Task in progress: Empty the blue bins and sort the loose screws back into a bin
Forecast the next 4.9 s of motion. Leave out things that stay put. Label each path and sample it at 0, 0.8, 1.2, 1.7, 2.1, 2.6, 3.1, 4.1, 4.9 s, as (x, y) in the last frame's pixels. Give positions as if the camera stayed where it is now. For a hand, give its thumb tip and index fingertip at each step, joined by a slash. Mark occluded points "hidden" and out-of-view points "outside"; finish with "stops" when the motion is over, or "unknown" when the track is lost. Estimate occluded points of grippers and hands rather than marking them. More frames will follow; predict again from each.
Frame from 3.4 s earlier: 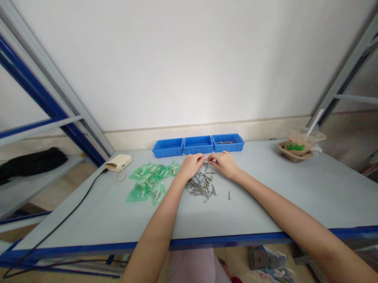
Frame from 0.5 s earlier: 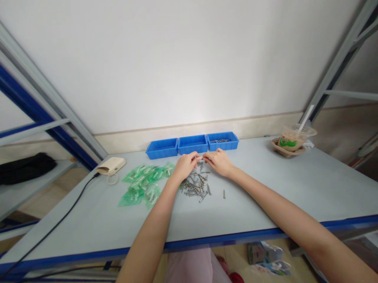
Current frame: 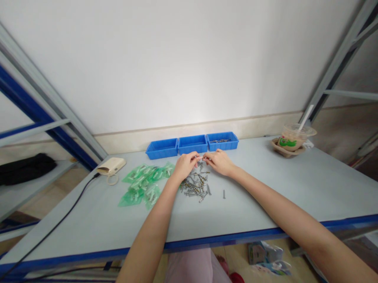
silver screw: (201, 157) (202, 157) (209, 139) hidden hidden hidden hidden hidden hidden
silver screw: hidden hidden hidden hidden (201, 168) (205, 159) stops
right hand: (204, 159)/(204, 160) (204, 159)/(204, 160) (210, 139)/(210, 141) (199, 175)/(198, 172) (203, 172)/(202, 174) (208, 158)/(207, 160) stops

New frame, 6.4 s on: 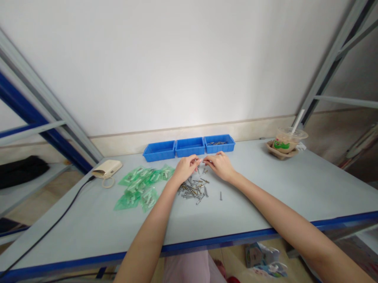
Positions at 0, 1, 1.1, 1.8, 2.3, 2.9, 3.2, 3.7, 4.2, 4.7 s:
right hand: (205, 161)/(204, 163) (205, 161)/(204, 163) (205, 161)/(204, 162) (204, 164)/(204, 163) (204, 163)/(203, 163) (205, 161)/(204, 164) (204, 163)/(203, 161) (205, 161)/(204, 163) (203, 176)/(202, 175) (200, 176)/(199, 176)

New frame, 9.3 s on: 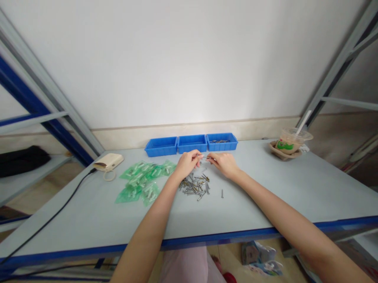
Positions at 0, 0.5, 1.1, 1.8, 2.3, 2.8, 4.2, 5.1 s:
silver screw: (205, 158) (204, 158) (205, 159) (205, 158) (205, 160) (216, 139) hidden hidden
left hand: (203, 156)/(203, 160) (204, 158)/(203, 164) (204, 156)/(203, 160) (204, 157)/(202, 161) (204, 154)/(199, 165) (197, 152)/(194, 165) (205, 163)/(206, 162) (203, 158)/(204, 163)
right hand: (207, 160)/(208, 159) (207, 159)/(209, 160) (206, 159)/(208, 159) (207, 160)/(208, 161) (206, 160)/(209, 164) (218, 137)/(220, 136) (208, 160)/(209, 161) (208, 160)/(208, 159)

